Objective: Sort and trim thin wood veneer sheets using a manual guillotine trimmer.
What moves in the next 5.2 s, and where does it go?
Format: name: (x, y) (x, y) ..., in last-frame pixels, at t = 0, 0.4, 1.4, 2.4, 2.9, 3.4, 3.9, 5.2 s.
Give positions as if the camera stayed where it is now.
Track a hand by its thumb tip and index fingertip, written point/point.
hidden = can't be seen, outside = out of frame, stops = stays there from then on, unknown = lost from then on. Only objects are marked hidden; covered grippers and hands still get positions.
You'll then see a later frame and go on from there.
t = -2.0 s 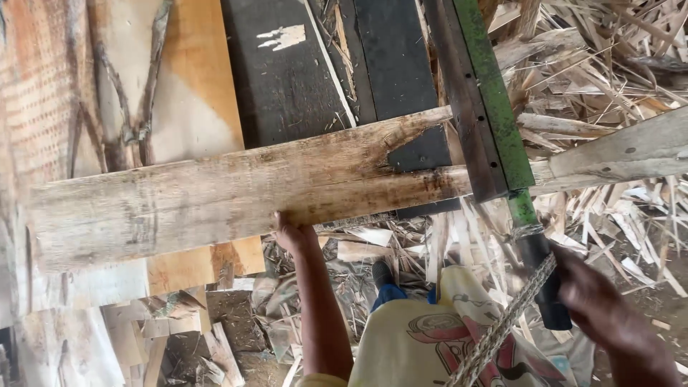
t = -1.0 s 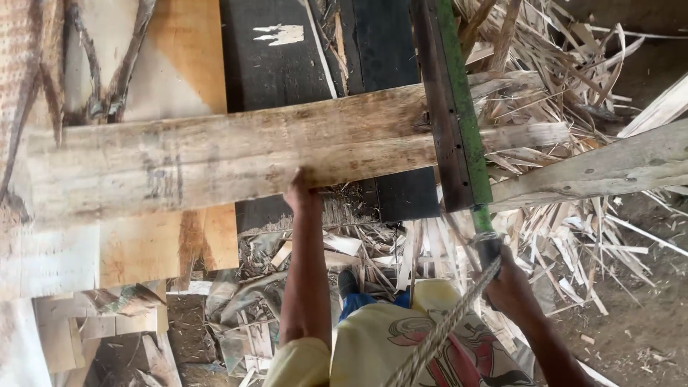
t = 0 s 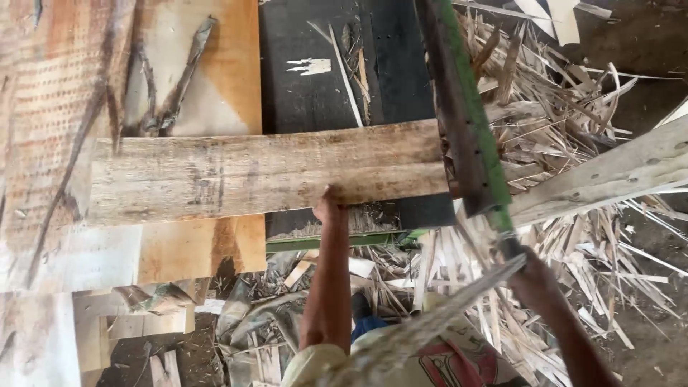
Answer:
long pale veneer strip: (269, 172) (256, 223) (2, 342) outside stops
green guillotine blade lever: (468, 124) (492, 109) hidden hidden hidden hidden hidden hidden
tapered orange veneer sheet with dotted face: (54, 108) (54, 108) (54, 108) (54, 108) (54, 108) (54, 108) (52, 99) (8, 105)
left hand: (328, 184)/(331, 188) (294, 245)/(288, 241) (27, 364)/(21, 357) (151, 286)/(152, 273) (86, 275)/(91, 273) (79, 261)/(88, 266) (113, 251)/(75, 250) (64, 229)/(73, 235)
right hand: (498, 262)/(502, 253) (498, 265)/(491, 256) (280, 244)/(269, 231) (264, 295)/(262, 287) (250, 287)/(247, 278) (219, 282)/(219, 274) (209, 290)/(211, 281) (155, 232)/(175, 217)

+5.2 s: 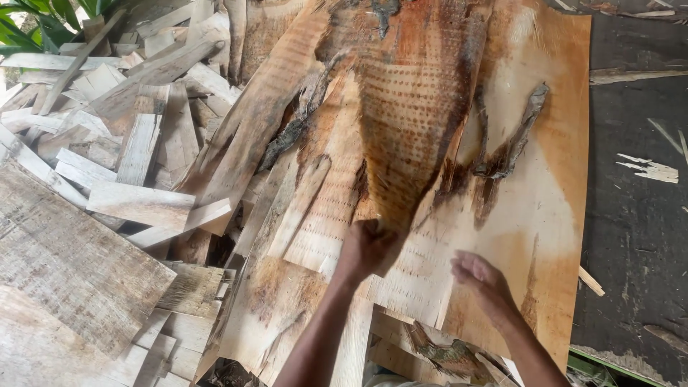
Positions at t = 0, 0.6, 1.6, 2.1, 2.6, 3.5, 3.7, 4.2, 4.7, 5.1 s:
tapered orange veneer sheet with dotted face: (414, 108) (419, 99) (502, 78) (548, 128) (559, 127) (572, 144) (580, 144) (649, 175) (609, 214) (606, 236)
left hand: (388, 228)/(392, 236) (458, 253)/(453, 264) (530, 136)/(514, 115) (437, 194)/(416, 170) (420, 194)/(406, 176) (417, 194)/(405, 174) (417, 193)/(405, 174) (505, 261)/(478, 237) (528, 299)/(525, 291) (533, 325)/(530, 317)
right hand: (456, 264)/(458, 252) (436, 210)/(438, 209) (521, 229)/(530, 227) (530, 269)/(526, 269) (509, 282)/(484, 281) (597, 371)/(585, 366) (556, 341)/(543, 342) (593, 344)/(565, 331) outside outside

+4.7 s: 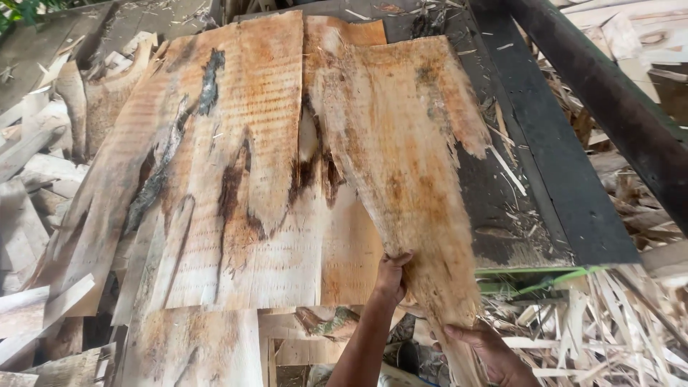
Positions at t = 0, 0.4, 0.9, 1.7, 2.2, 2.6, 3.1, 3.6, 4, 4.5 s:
green guillotine blade lever: (597, 91) (597, 91) (597, 91) (597, 91) (597, 91) outside outside outside outside outside
tapered orange veneer sheet with dotted face: (403, 161) (409, 172) (498, 180) (454, 208) (481, 212) (510, 175) (511, 152) (500, 152) (515, 143) (531, 149)
left hand: (409, 249)/(408, 244) (422, 269)/(420, 263) (518, 246)/(505, 234) (431, 312)/(414, 292) (466, 307)/(448, 276) (499, 323)/(485, 309) (509, 263)/(492, 251) (491, 242)/(500, 244) (503, 234)/(507, 231) (525, 254)/(524, 243)
right hand: (449, 325)/(441, 323) (465, 353)/(459, 340) (525, 354)/(515, 348) (509, 352)/(494, 353) (667, 309)/(625, 302) outside outside outside/(684, 260) outside outside

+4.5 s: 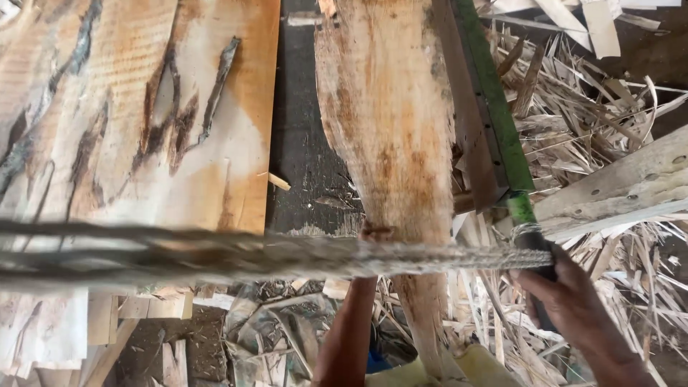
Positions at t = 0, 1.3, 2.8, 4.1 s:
green guillotine blade lever: (486, 113) (485, 117) (505, 119) (473, 99)
tapered orange veneer sheet with dotted face: (392, 129) (376, 120) (358, 137) (361, 113)
left hand: (377, 236)/(380, 225) (362, 216)/(358, 204) (388, 255)/(376, 233) (413, 191)/(394, 176)
right hand: (513, 267)/(519, 263) (508, 273)/(509, 264) (490, 264)/(492, 258) (451, 143)/(450, 143)

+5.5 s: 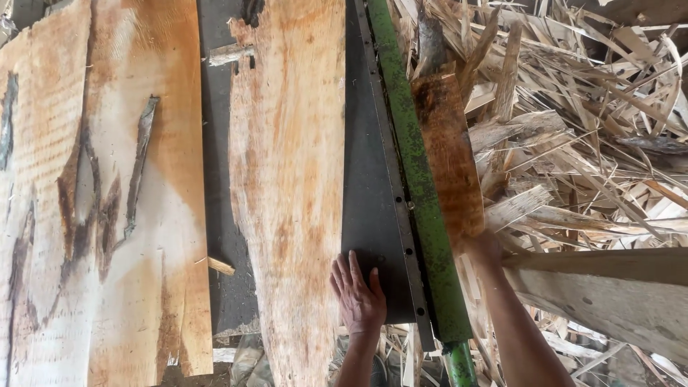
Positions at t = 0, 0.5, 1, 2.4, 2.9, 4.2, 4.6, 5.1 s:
green guillotine blade lever: (416, 177) (416, 177) (416, 177) (416, 177) (416, 177) (416, 177) (418, 198) (409, 204)
tapered orange veneer sheet with dotted face: (290, 177) (290, 189) (292, 221) (273, 193) (229, 327) (331, 222) (327, 241) (344, 209)
narrow jagged veneer offcut: (449, 156) (453, 144) (484, 186) outside stops
left hand: (374, 269)/(349, 251) (378, 271)/(351, 253) (379, 293)/(357, 269) (302, 332)/(310, 328) outside (356, 353)/(359, 346) (359, 372)/(357, 359) (372, 345)/(362, 333)
right hand: (466, 228)/(475, 241) (478, 203)/(474, 204) (560, 201)/(557, 191) outside/(430, 373) outside (412, 353)/(417, 328) outside outside

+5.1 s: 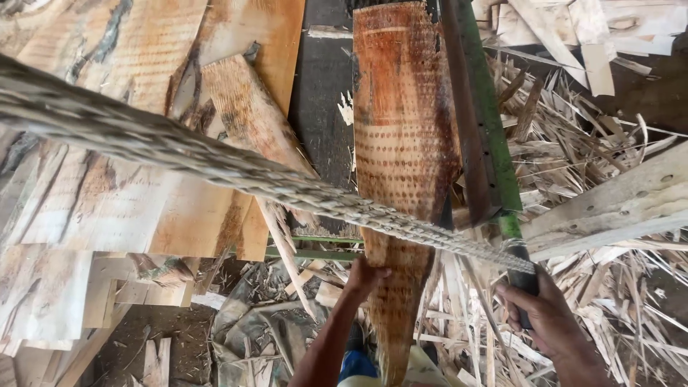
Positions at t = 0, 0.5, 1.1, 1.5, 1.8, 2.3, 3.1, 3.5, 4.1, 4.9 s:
green guillotine blade lever: (482, 118) (476, 125) (455, 132) (460, 136) (459, 136) (462, 132) (463, 158) (430, 124) (449, 133) (468, 126)
tapered orange veneer sheet with dotted face: (403, 151) (406, 138) (393, 145) (405, 145) (397, 148) (389, 147) (389, 147) (388, 134) (405, 148) (406, 140)
left hand: (388, 270)/(379, 264) (389, 246)/(380, 231) (386, 238)/(383, 231) (391, 244)/(375, 240) (369, 225)/(368, 218) (550, 256)/(557, 257) (588, 245)/(582, 238) (561, 275)/(530, 274) (426, 279)/(407, 270) (400, 264)/(399, 273)
right hand: (500, 289)/(507, 278) (493, 288)/(508, 263) (472, 281)/(479, 276) (472, 291)/(479, 280) (475, 285)/(480, 283) (482, 290)/(490, 287) (502, 277)/(513, 279) (470, 295)/(468, 300) (464, 279)/(470, 267) (488, 275)/(497, 267)

